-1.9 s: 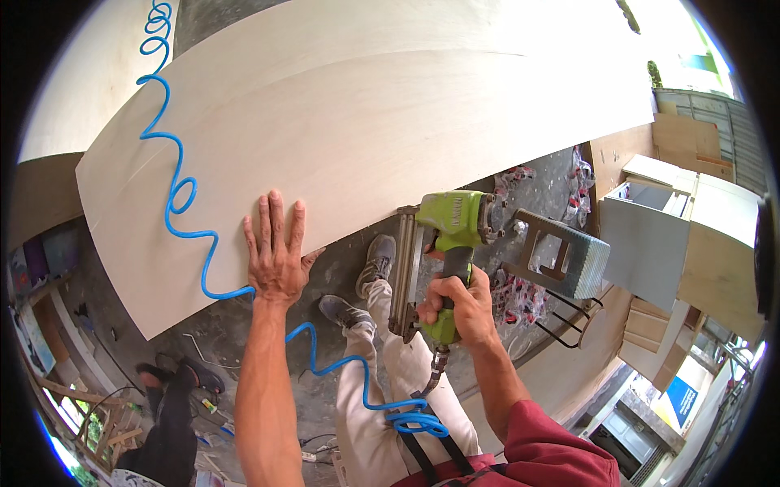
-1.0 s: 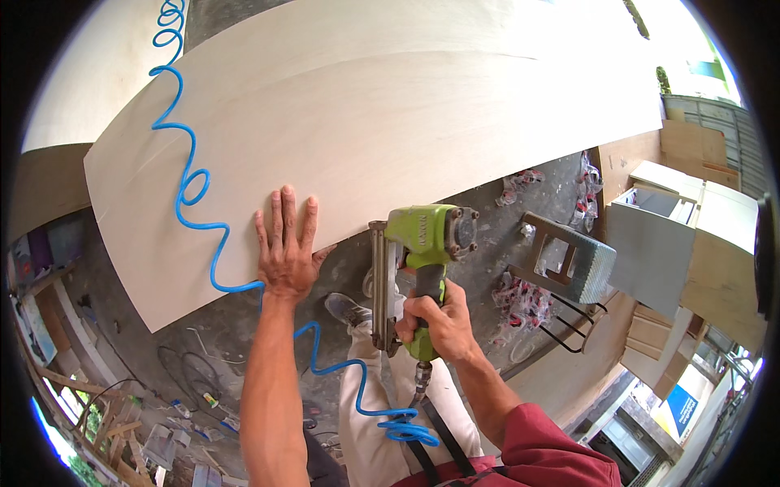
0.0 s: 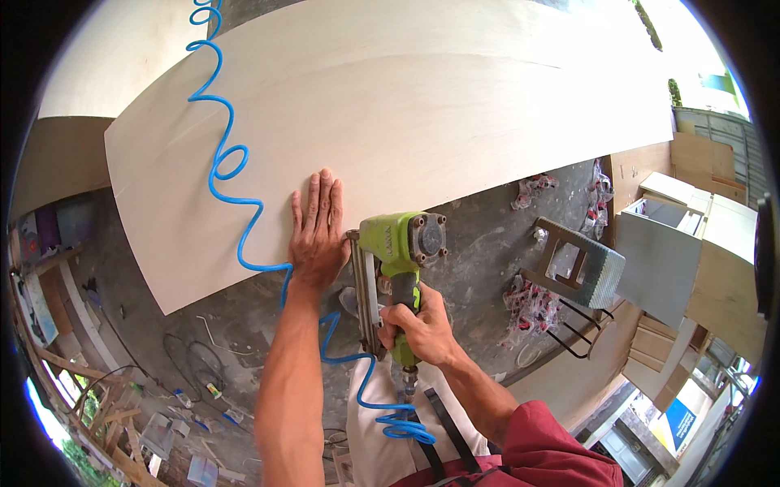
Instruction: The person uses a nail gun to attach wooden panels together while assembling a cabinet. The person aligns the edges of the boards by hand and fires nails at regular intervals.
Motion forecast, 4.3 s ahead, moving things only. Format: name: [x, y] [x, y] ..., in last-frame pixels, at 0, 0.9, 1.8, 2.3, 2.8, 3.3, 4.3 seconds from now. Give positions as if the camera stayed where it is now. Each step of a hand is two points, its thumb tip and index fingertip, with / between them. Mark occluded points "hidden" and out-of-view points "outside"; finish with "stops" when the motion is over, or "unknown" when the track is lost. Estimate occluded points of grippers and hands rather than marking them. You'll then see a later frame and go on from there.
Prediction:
green pneumatic nail gun: [397, 263] [428, 307] [398, 293] [365, 286] [365, 286] [367, 286] [333, 301]
blue coiled air hose: [227, 170] [239, 159] [123, 258] [114, 267] [118, 264] stops
left hand: [355, 223]/[334, 181] [369, 231]/[353, 181] [214, 299]/[160, 276] [199, 303]/[170, 271] [192, 305]/[177, 275] stops
right hand: [386, 306]/[384, 295] [409, 327]/[411, 310] [377, 325]/[380, 295] [346, 317]/[349, 294] [348, 312]/[354, 293] [347, 313]/[353, 293] [315, 331]/[319, 306]

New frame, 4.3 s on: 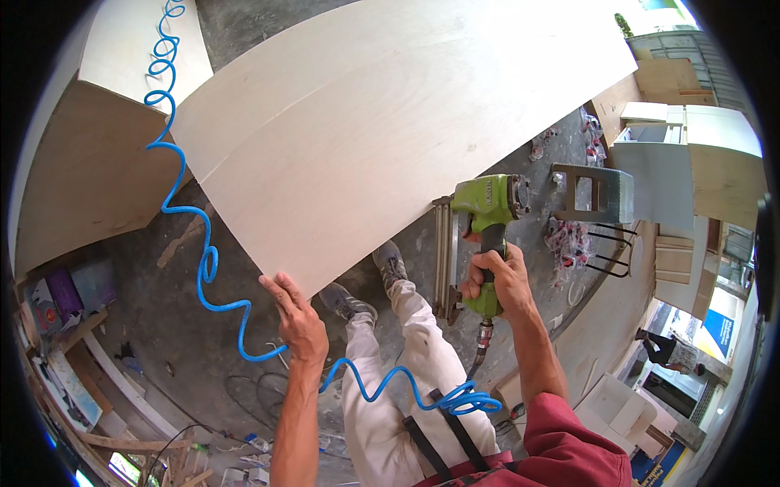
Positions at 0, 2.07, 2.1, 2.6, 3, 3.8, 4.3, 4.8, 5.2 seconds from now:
green pneumatic nail gun: [484, 225] [402, 286] [401, 287] [395, 291] [394, 293] [360, 319] [439, 328] [476, 341] [536, 327]
blue coiled air hose: [208, 265] [209, 265] [211, 264] [211, 264] [210, 266] [202, 268] [203, 267] [182, 265] [208, 148]
left hand: [296, 305]/[278, 273] [300, 303]/[283, 271] [301, 302]/[283, 271] [312, 299]/[284, 270] [311, 300]/[283, 270] [305, 306]/[284, 270] [311, 297]/[268, 269] [288, 301]/[253, 270] [352, 201]/[323, 173]
right hand: [478, 256]/[466, 238] [400, 328]/[394, 311] [399, 330]/[392, 311] [392, 335]/[384, 314] [391, 338]/[384, 317] [360, 359]/[358, 348] [429, 354]/[431, 351] [476, 348]/[474, 353] [535, 324]/[532, 328]

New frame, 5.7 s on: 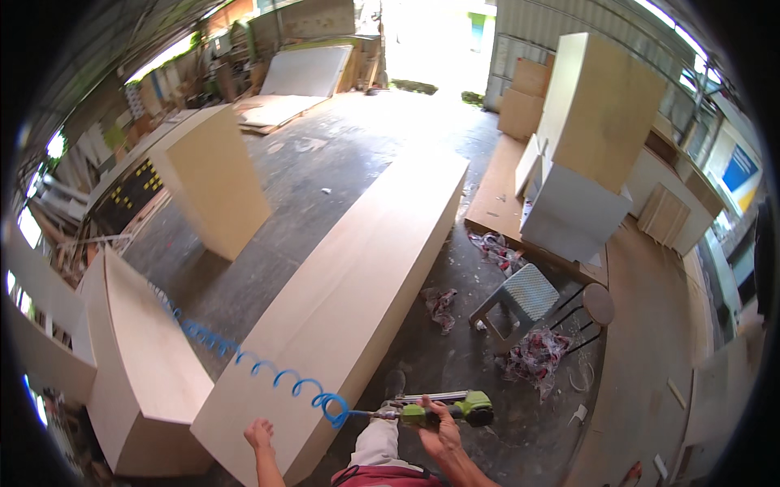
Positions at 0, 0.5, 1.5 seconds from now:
green pneumatic nail gun: [444, 409] [428, 271] [465, 122]
blue coiled air hose: [253, 364] [280, 252] [374, 125]
left hand: [259, 415]/[263, 415] [274, 303]/[286, 309] [431, 263]/[435, 272]
right hand: [433, 405]/[434, 401] [410, 275]/[411, 273] [463, 119]/[458, 120]

